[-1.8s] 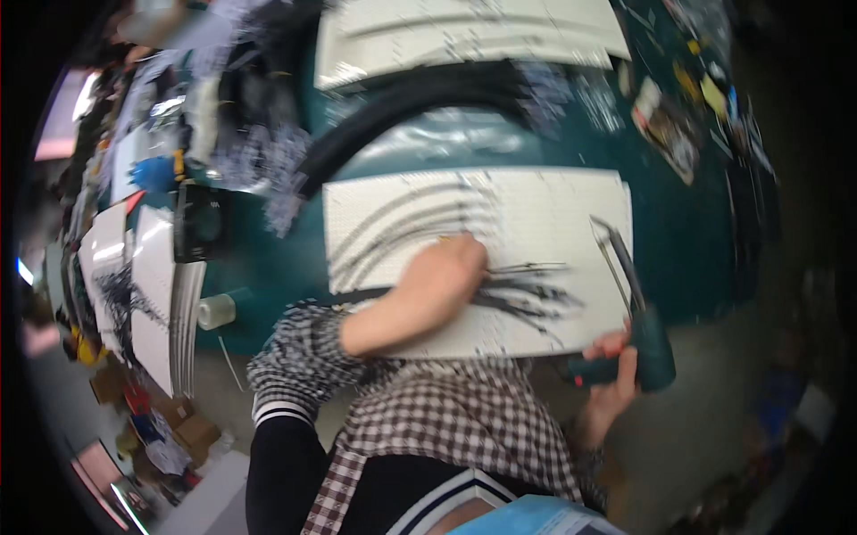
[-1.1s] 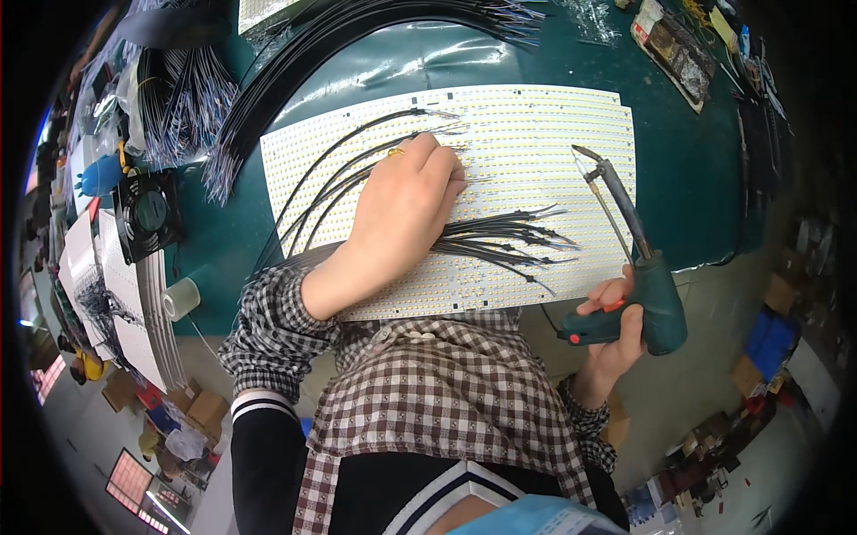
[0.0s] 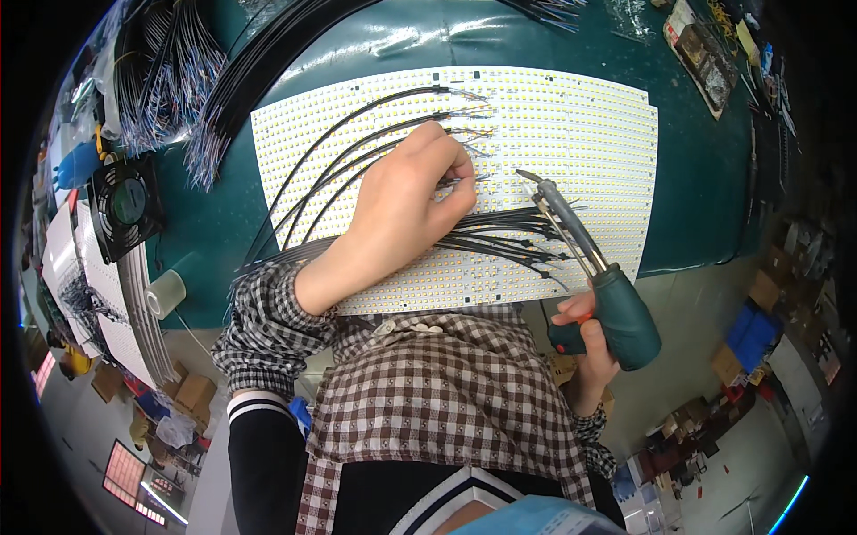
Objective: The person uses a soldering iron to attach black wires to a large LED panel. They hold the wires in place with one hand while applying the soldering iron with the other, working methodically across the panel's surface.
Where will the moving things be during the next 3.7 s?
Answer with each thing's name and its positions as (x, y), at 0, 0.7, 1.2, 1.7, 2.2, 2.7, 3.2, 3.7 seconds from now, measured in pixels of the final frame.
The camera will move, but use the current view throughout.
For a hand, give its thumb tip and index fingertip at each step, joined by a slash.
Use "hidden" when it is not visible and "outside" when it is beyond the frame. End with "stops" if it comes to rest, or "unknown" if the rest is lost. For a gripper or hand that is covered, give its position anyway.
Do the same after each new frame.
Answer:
green soldering gun: (616, 300) (597, 295) (594, 293) (605, 294) (607, 293) (605, 295) stops
right hand: (580, 323)/(577, 298) (548, 313)/(560, 296) (547, 313)/(559, 298) (560, 314)/(566, 295) (566, 314)/(575, 279) (570, 316)/(565, 298) (550, 312)/(558, 304) (561, 312)/(558, 301)

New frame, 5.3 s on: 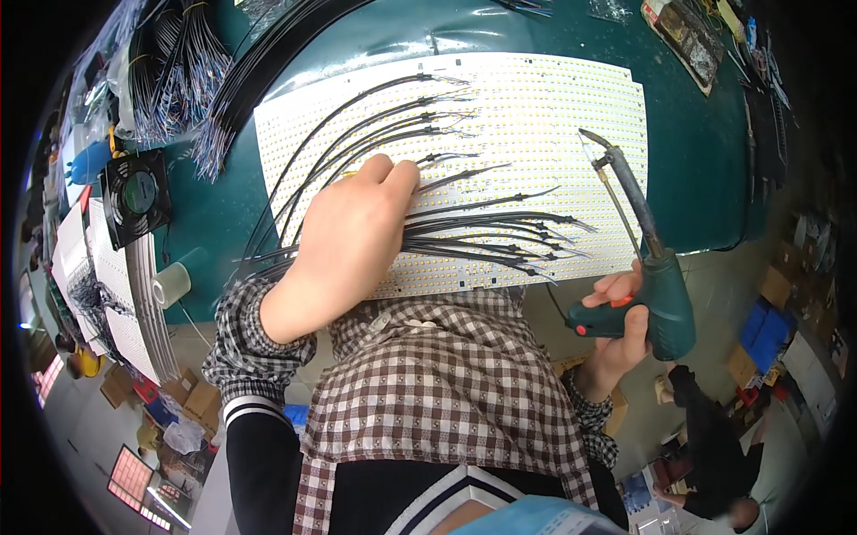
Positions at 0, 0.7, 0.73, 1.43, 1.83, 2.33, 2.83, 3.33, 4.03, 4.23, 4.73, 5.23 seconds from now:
green soldering gun: (662, 288) (642, 293) (641, 292) (619, 296) (614, 296) (599, 295) (586, 257) (574, 257) (573, 253) (584, 262) (609, 290) (606, 294)
black wire: (428, 186) (462, 176) (463, 175) (454, 176) (444, 180) (442, 181) (430, 183) (415, 169) (400, 157) (408, 164) (414, 186) (430, 186)
left hand: (410, 198)/(410, 189) (452, 180)/(450, 171) (453, 179)/(450, 171) (457, 176)/(451, 170) (459, 177)/(450, 170) (455, 180)/(448, 173) (451, 181)/(442, 175) (433, 172)/(425, 166) (417, 161)/(409, 159) (426, 166)/(415, 163) (436, 182)/(430, 177) (451, 181)/(445, 176)
right hand: (638, 312)/(632, 257) (617, 317)/(612, 263) (615, 317)/(608, 265) (588, 318)/(579, 285) (580, 319)/(572, 291) (557, 316)/(558, 300) (558, 277)/(562, 260) (545, 279)/(559, 243) (546, 277)/(550, 250) (557, 284)/(563, 256) (576, 306)/(569, 296) (580, 315)/(566, 295)

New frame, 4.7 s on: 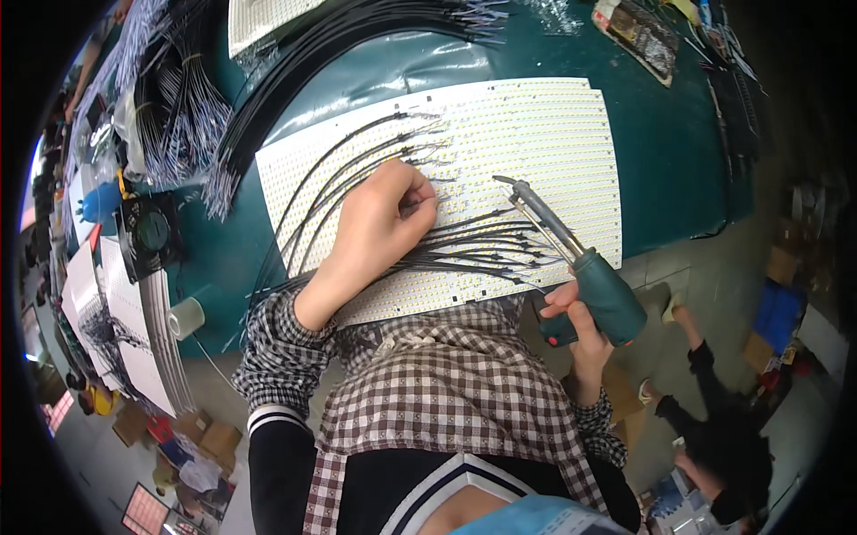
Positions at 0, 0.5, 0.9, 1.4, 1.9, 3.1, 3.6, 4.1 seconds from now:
green soldering gun: (599, 281) (597, 285) (586, 291) (580, 289) (577, 287) (598, 281) (583, 285) (580, 284)
black wire: (408, 206) (423, 204) (426, 208) (428, 205) (429, 202) (438, 199) stops
left hand: (428, 201)/(421, 197) (441, 199)/(435, 194) (441, 202)/(436, 196) (443, 202)/(438, 195) stops
right hand: (569, 300)/(562, 292) (573, 307)/(560, 292) (547, 316)/(555, 291) (535, 316)/(550, 289) (536, 316)/(551, 284) (568, 304)/(561, 279) (554, 306)/(548, 300) (549, 306)/(547, 300)

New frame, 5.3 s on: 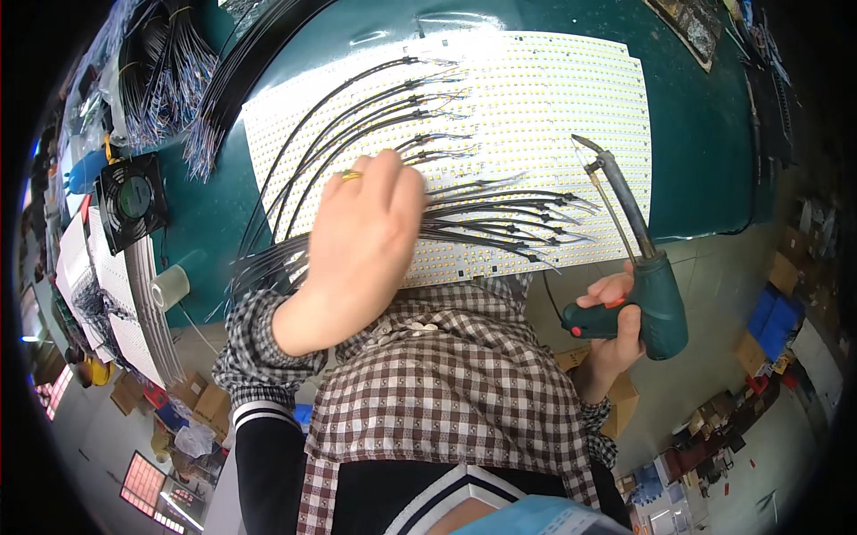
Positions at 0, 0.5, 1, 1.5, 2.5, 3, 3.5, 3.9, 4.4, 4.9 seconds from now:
green soldering gun: (655, 288) (650, 287) (635, 286) (608, 294) (591, 289) (602, 289) (611, 290) (600, 290) stops
black wire: (439, 191) (460, 174) (433, 185) (434, 185) (433, 185) (434, 184) (436, 178) stops
left hand: (409, 198)/(409, 189) (461, 178)/(454, 169) (450, 179)/(448, 174) (451, 184)/(446, 177) (450, 185)/(446, 178) (451, 184)/(447, 177) (456, 173)/(450, 166) stops
right hand: (629, 305)/(616, 269) (626, 309)/(621, 257) (608, 312)/(606, 258) (573, 315)/(567, 291) (549, 312)/(562, 284) (571, 309)/(563, 283) (565, 310)/(582, 271) (569, 311)/(562, 294) (559, 307)/(555, 298) (569, 306)/(559, 295)

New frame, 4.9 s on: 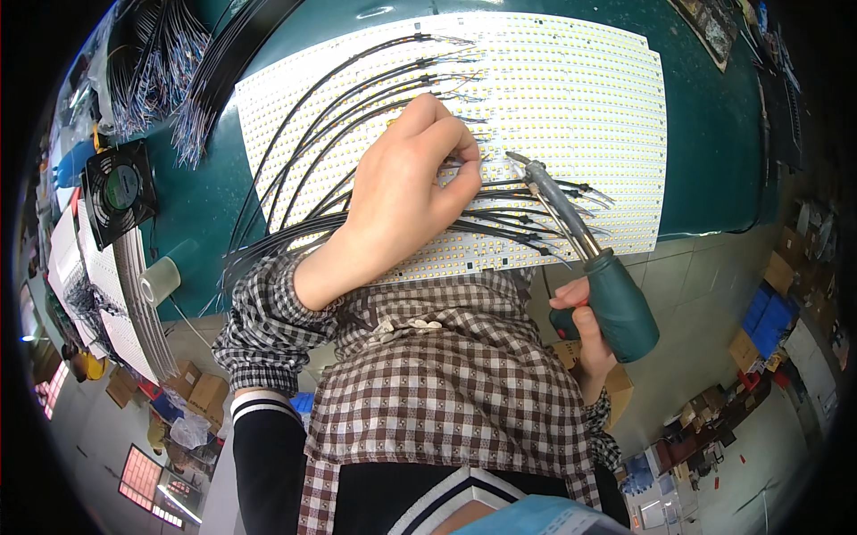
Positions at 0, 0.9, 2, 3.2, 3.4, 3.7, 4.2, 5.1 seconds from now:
green soldering gun: (612, 285) (681, 306) (681, 296) (610, 305) (606, 303) (601, 300) (608, 303) (616, 307)
small bunch of black wires: (482, 210) (486, 210) (416, 118) stops
left hand: (466, 165)/(461, 158) (435, 217)/(471, 189) (482, 179)/(480, 169) (468, 184)/(461, 178) (464, 181)/(462, 177) (463, 184)/(460, 177) (465, 183)/(460, 177) (470, 177)/(466, 168)
right hand: (580, 305)/(568, 292) (658, 331)/(659, 270) (660, 321)/(655, 261) (576, 323)/(569, 304) (572, 321)/(567, 305) (567, 320)/(562, 304) (572, 319)/(568, 306) (584, 325)/(575, 295)

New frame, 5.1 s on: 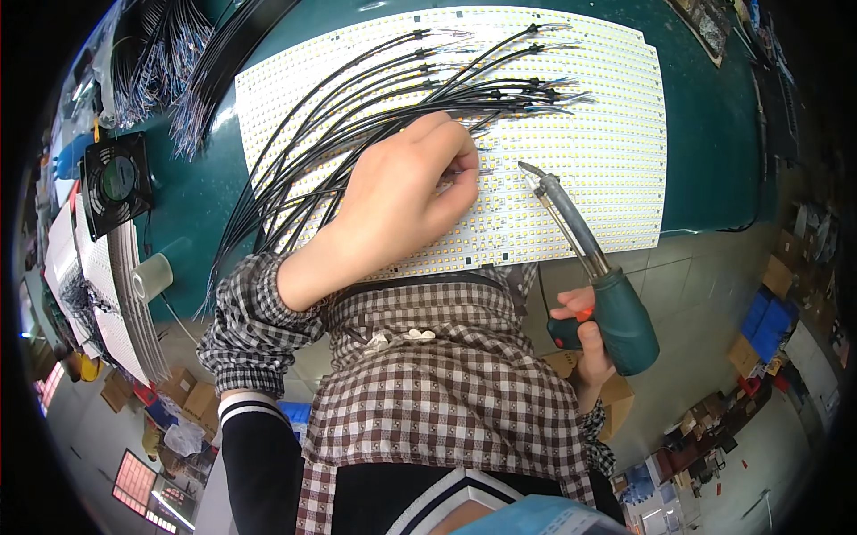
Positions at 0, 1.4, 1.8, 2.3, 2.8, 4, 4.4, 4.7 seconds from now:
green soldering gun: (617, 304) (612, 298) (640, 292) (658, 297) (654, 295) (610, 311) (602, 306) (599, 306)
black wire: (324, 195) (325, 194) (334, 180) stops
black wire: hidden hidden (461, 116) (440, 166) (345, 190) (339, 206) stops
left hand: (465, 170)/(461, 162) (466, 171)/(463, 163) (465, 127)/(462, 109) (419, 164)/(426, 158) (480, 183)/(479, 173) (465, 188)/(463, 179) stops
right hand: (585, 323)/(574, 294) (578, 316)/(569, 300) (610, 314)/(608, 264) (632, 319)/(627, 264) (627, 323)/(625, 267) (576, 330)/(567, 314) (567, 327)/(563, 313) (566, 325)/(560, 313)

